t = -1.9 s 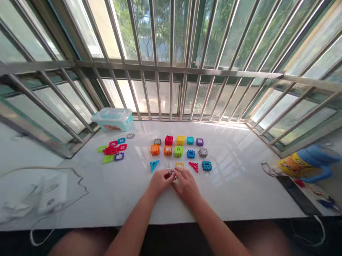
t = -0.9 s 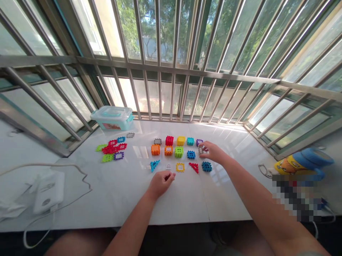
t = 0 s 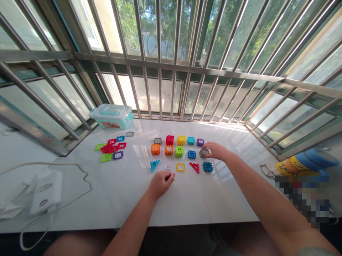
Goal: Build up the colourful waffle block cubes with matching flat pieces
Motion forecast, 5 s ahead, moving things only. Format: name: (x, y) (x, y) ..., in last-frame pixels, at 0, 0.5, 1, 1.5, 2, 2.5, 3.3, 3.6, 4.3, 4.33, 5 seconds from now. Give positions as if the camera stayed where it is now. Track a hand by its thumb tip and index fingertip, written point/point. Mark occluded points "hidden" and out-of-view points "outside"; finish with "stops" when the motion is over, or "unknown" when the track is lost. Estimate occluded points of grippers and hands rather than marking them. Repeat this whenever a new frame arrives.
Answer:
lime green square waffle piece: (108, 156) (108, 156) (108, 156) (108, 156) (107, 159) (110, 172) (166, 181) (166, 181) (166, 181) (166, 181) (182, 185)
lime green square waffle piece: (105, 158) (105, 158) (105, 158) (105, 158) (104, 165) (104, 174) (158, 179) stops
left hand: (174, 175)/(172, 183) (174, 175)/(171, 183) (174, 175)/(172, 183) (137, 165)/(139, 168) (110, 165)/(110, 160) (114, 179)/(111, 176) (150, 172)/(150, 172) (124, 154)/(124, 162) (129, 155)/(128, 162) stops
right hand: (206, 156)/(202, 149) (205, 156)/(202, 149) (199, 167)/(199, 167) (194, 205)/(198, 213) (194, 204)/(198, 211) (194, 203)/(199, 210) (194, 202)/(198, 210) (194, 202)/(199, 210) (160, 191)/(164, 181) (161, 191)/(164, 181) (179, 189)/(188, 190)

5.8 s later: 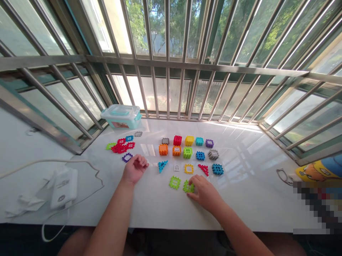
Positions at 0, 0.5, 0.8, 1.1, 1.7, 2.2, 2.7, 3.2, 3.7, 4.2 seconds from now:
lime green square waffle piece: (189, 187) (189, 151) (188, 150) (188, 150) (188, 150) (188, 150) (188, 150) hidden hidden hidden
lime green square waffle piece: (175, 183) (175, 183) (175, 183) (175, 183) (175, 183) (171, 180) (179, 164) (186, 148) stops
right hand: (191, 191)/(191, 187) (192, 156)/(190, 149) (191, 154)/(188, 148) (191, 154)/(188, 148) (189, 155)/(186, 147) (172, 191)/(173, 178) (182, 172)/(177, 162) (190, 153)/(185, 141) stops

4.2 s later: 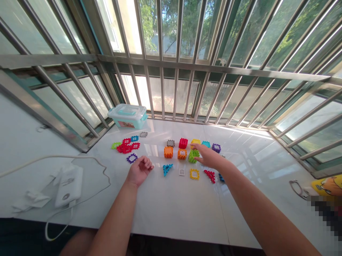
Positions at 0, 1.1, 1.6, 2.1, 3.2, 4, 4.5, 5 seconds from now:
lime green square waffle piece: (115, 146) (115, 146) (115, 146) (115, 146) (103, 158) (171, 188) stops
left hand: (145, 157)/(144, 163) (145, 157)/(144, 163) (145, 157)/(144, 164) (129, 155)/(128, 153) (106, 165)/(107, 164) (178, 191)/(179, 189) (146, 153)/(146, 157) (149, 154)/(150, 156)
right hand: (196, 158)/(190, 146) (195, 159)/(191, 149) (184, 200)/(188, 203) (186, 196)/(189, 199) (187, 195)/(190, 199) (187, 196)/(189, 200) (187, 196)/(189, 199) (165, 203)/(168, 194)

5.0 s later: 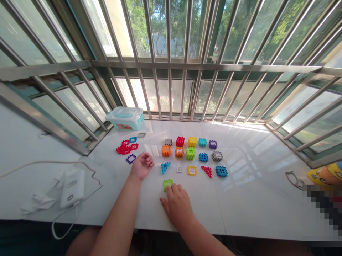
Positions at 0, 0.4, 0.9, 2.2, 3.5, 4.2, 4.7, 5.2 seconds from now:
lime green square waffle piece: (168, 185) (177, 195) (181, 195) (191, 152) stops
purple square frame piece: (131, 159) (131, 159) (131, 159) hidden hidden (138, 159) (142, 156) (161, 162)
left hand: (146, 153)/(147, 156) (146, 153)/(148, 155) (146, 153)/(148, 155) (146, 153)/(148, 155) (138, 156)/(137, 155) (140, 160)/(135, 159) (144, 159)/(138, 155) (162, 166)/(157, 159)
right hand: (164, 199)/(166, 191) (178, 202)/(179, 197) (183, 200)/(178, 190) (192, 155)/(191, 148) (172, 197)/(177, 203) (173, 195)/(179, 201) (173, 195)/(179, 201) (174, 189)/(174, 189)

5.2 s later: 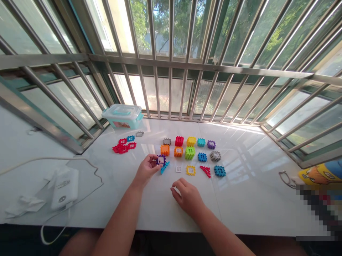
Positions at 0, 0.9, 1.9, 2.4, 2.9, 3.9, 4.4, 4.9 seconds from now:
purple square frame piece: (161, 161) (189, 150) (212, 141) stops
left hand: (162, 165)/(157, 158) (141, 155)/(148, 153) (139, 151)/(134, 159) stops
right hand: (174, 188)/(173, 188) (188, 154)/(187, 146) (212, 145)/(208, 135) (213, 146)/(208, 136) (213, 147)/(208, 136) (190, 194)/(194, 202) stops

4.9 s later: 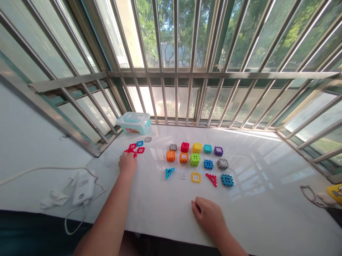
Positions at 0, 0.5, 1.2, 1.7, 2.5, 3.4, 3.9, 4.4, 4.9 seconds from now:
red square window piece: (134, 154) (144, 166) (152, 164) (150, 164) (156, 159) (156, 163) (184, 144) stops
red square waffle piece: (129, 152) hidden hidden hidden (134, 165) stops
left hand: (136, 157)/(134, 155) (144, 165)/(144, 167) (149, 168)/(151, 159) (145, 168)/(148, 160) (156, 159)/(152, 158) (157, 162)/(154, 162) (150, 156)/(149, 159) stops
right hand: (195, 202)/(199, 211) (195, 202)/(199, 211) (194, 202)/(199, 210) (194, 202)/(199, 210) (194, 203)/(199, 211) (159, 166)/(158, 162) (184, 148)/(183, 141) stops

